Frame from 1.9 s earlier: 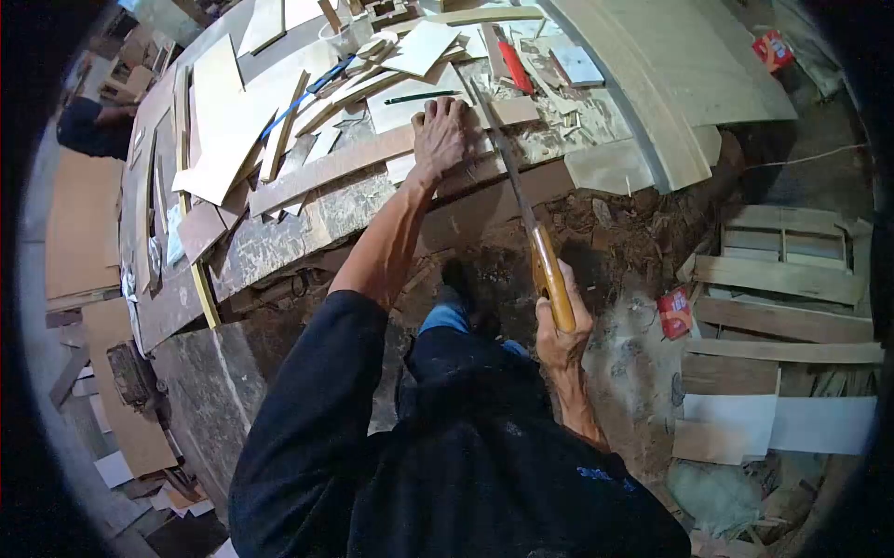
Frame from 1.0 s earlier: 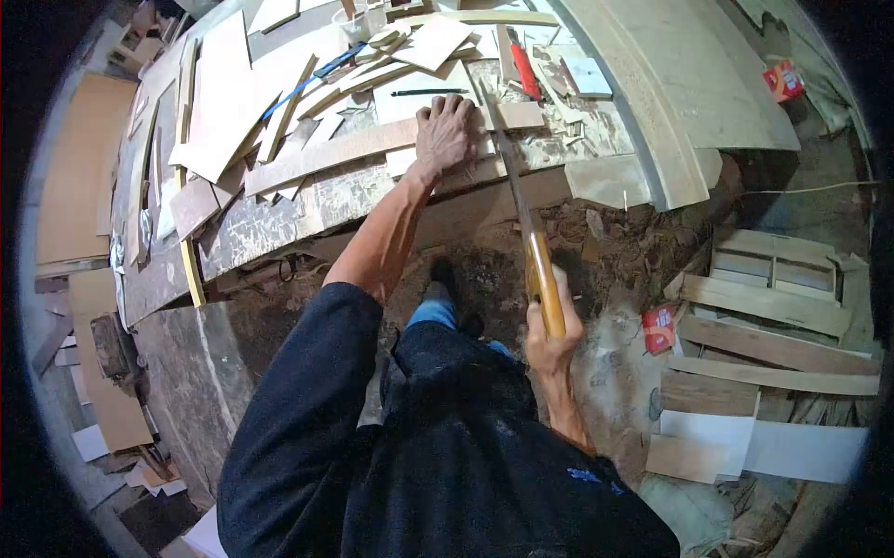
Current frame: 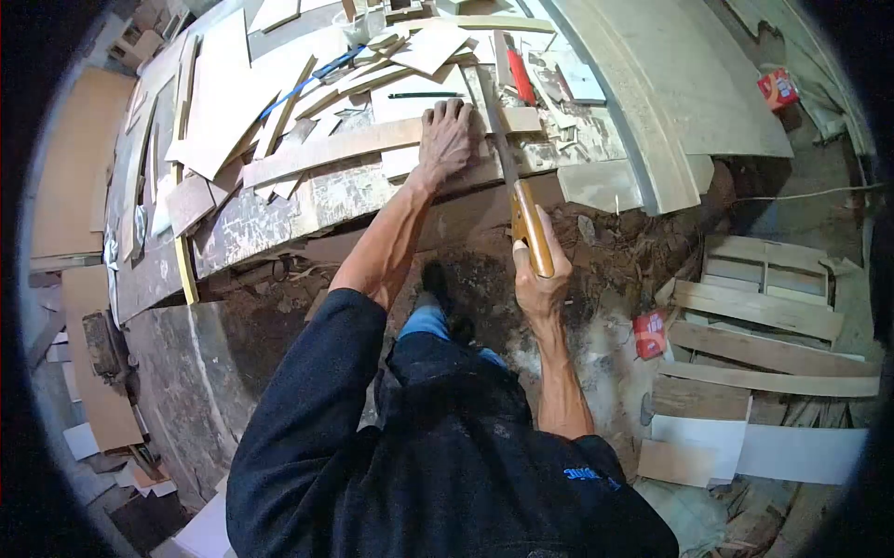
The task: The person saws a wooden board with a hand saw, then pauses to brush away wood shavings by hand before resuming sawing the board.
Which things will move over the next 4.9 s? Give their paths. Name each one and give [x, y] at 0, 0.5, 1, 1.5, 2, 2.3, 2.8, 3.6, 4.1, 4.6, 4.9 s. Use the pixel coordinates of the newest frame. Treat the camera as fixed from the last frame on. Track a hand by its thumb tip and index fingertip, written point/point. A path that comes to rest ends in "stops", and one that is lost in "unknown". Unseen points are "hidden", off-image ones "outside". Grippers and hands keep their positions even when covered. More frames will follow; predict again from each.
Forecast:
hand saw with wooden handle: [513, 173] [525, 225] [526, 228] [522, 207] [513, 170] [525, 224] [518, 193] [523, 218] [515, 171] [508, 161] [513, 192]
right hand: [523, 243]/[541, 206] [540, 306]/[555, 269] [538, 307]/[551, 268] [536, 285]/[550, 246] [528, 253]/[539, 212] [537, 303]/[551, 265] [532, 265]/[546, 224] [537, 296]/[553, 257] [530, 246]/[542, 206] [522, 240]/[533, 202] [523, 273]/[538, 234]

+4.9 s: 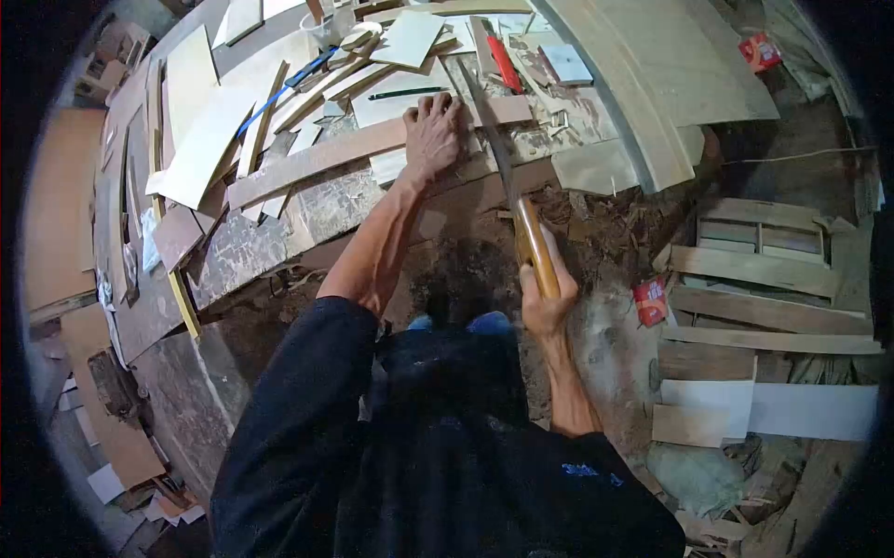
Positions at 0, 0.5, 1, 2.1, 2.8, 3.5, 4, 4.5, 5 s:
hand saw with wooden handle: [513, 190] [514, 164] [518, 189] [507, 162] [519, 212] [520, 213] [519, 212] [509, 170] [511, 178]
right hand: [531, 271]/[542, 231] [535, 247]/[546, 207] [532, 266]/[544, 225] [526, 239]/[533, 199] [540, 294]/[550, 254] [540, 290]/[552, 250] [539, 291]/[547, 250] [522, 248]/[533, 206] [527, 252]/[538, 213]

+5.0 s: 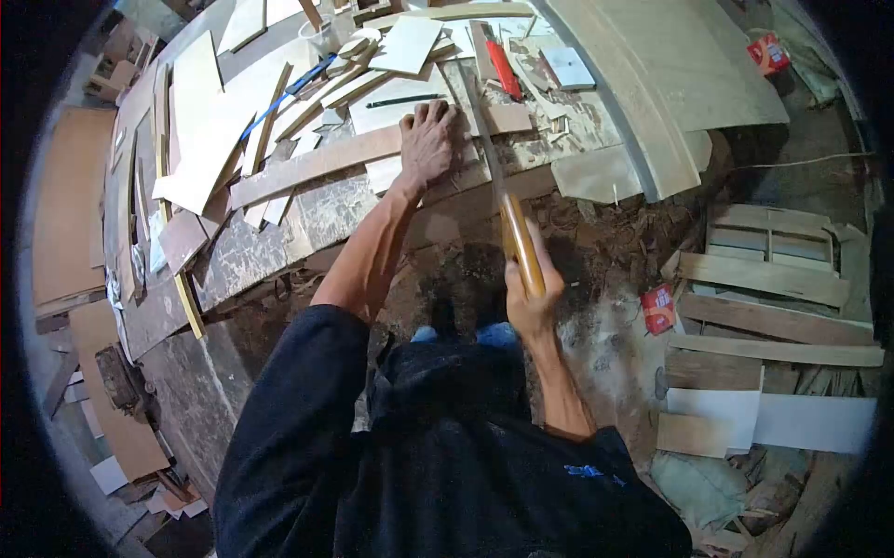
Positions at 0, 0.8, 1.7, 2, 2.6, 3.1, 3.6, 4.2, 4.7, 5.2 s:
hand saw with wooden handle: [503, 188] [504, 206] [517, 237] [503, 199] [506, 204] [500, 177] [509, 209] [515, 208] [511, 216] [514, 221]
long narrow wooden board: [376, 144] [378, 143] [375, 144] [376, 144] [376, 144] [378, 144] [378, 143] [377, 147] [393, 161] [393, 161]
left hand: [461, 135]/[455, 107] [459, 135]/[454, 109] [460, 132]/[453, 106] [449, 140]/[452, 111] [457, 140]/[456, 110] [451, 141]/[452, 109] [462, 141]/[455, 110] [467, 129]/[452, 108] [541, 439]/[528, 412] outside
right hand: [519, 264]/[530, 224] [515, 280]/[527, 247] [532, 317]/[545, 275] [523, 282]/[535, 239] [524, 280]/[536, 238] [517, 256]/[528, 216] [526, 293]/[537, 254] [530, 283]/[544, 246] [526, 292]/[538, 256] [533, 294]/[548, 256]

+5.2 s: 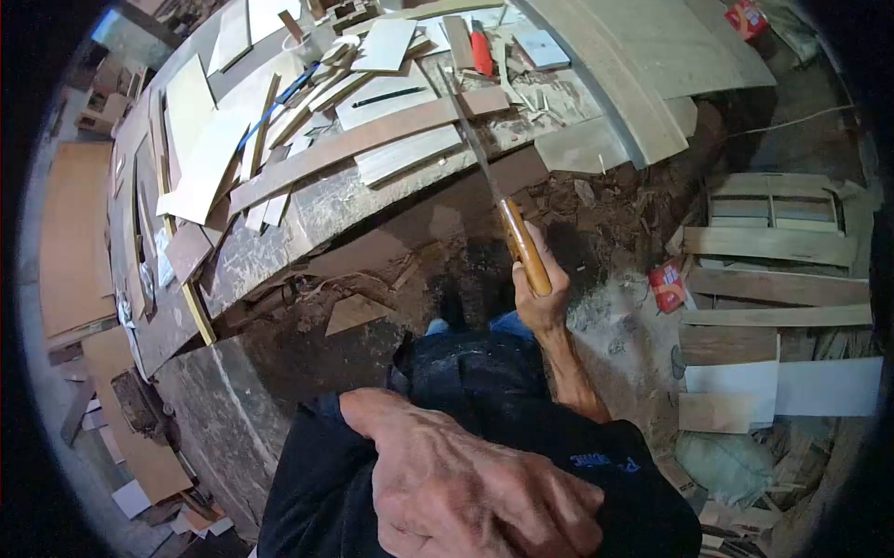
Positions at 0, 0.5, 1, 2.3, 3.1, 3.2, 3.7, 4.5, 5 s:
hand saw with wooden handle: [497, 193] [499, 187] [498, 190] [506, 207] [498, 191] [480, 153] [479, 147] [492, 183] [483, 162]
left hand: outside outside [450, 125]/[437, 106] [448, 120]/[434, 96] stops
right hand: [525, 263]/[534, 222] [526, 260]/[534, 217] [521, 263]/[529, 223] [528, 288]/[538, 246] [525, 263]/[536, 220] [509, 227]/[513, 186] [505, 220]/[507, 180] [517, 257]/[525, 213] [505, 240]/[515, 197]

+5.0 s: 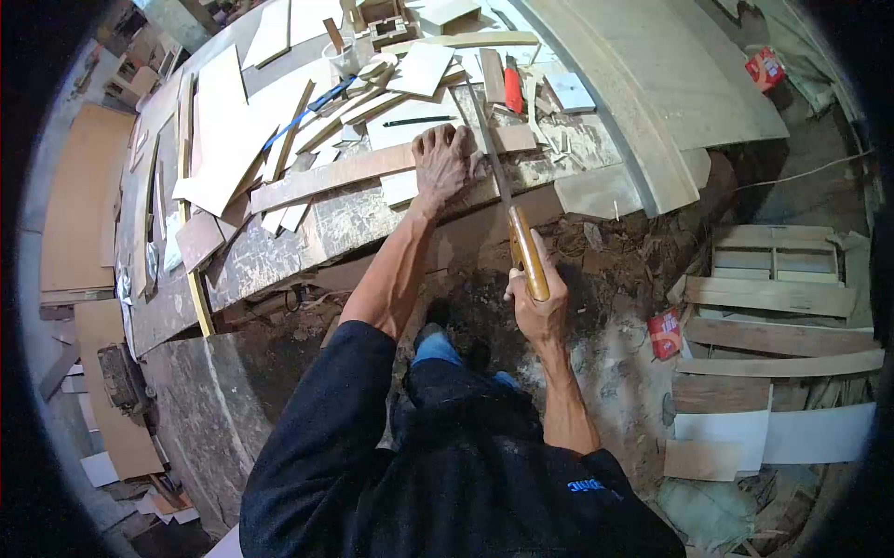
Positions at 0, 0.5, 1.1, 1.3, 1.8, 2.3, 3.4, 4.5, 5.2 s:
hand saw with wooden handle: [507, 198] [508, 200] [520, 244] [519, 231] [515, 224] [507, 206] [521, 225] [525, 249] [514, 216]
left hand: [478, 153]/[463, 130] [477, 154]/[465, 130] [468, 155]/[467, 127] [466, 159]/[471, 134] [468, 158]/[475, 136] [480, 144]/[467, 125] [458, 127]/[444, 113] [472, 153]/[464, 130] [467, 159]/[465, 129]
right hand: [519, 276]/[533, 235] [519, 269]/[537, 231] [532, 322]/[549, 281] [532, 306]/[548, 266] [528, 302]/[541, 261] [519, 277]/[532, 239] [540, 293]/[553, 255] [541, 322]/[553, 286] [534, 283]/[543, 245]

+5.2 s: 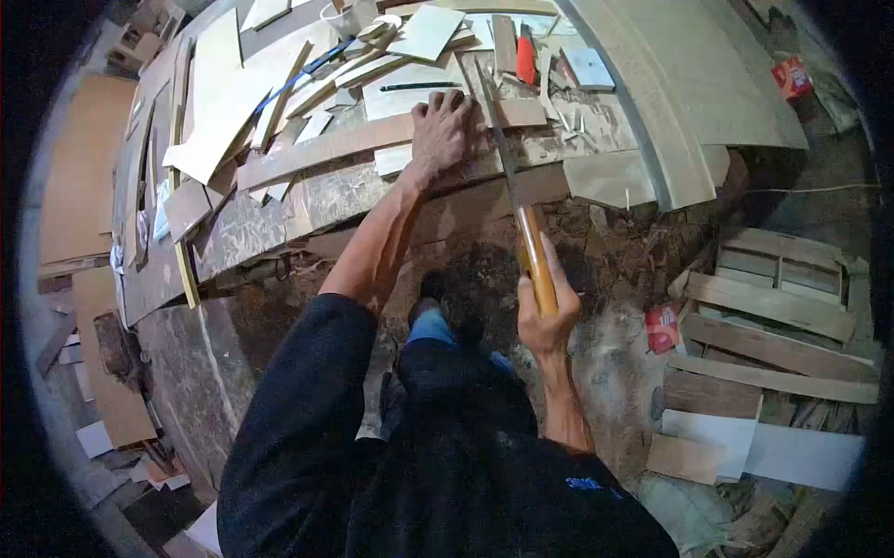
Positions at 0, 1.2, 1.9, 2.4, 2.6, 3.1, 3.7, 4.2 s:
hand saw with wooden handle: [515, 198] [522, 223] [513, 188] [519, 210] [513, 167] [520, 222] [515, 191] [513, 191]
right hand: [531, 274]/[545, 233] [531, 299]/[546, 256] [526, 270]/[542, 226] [532, 291]/[546, 248] [524, 250]/[537, 207] [530, 305]/[545, 260] [530, 278]/[545, 233] [524, 270]/[540, 226]

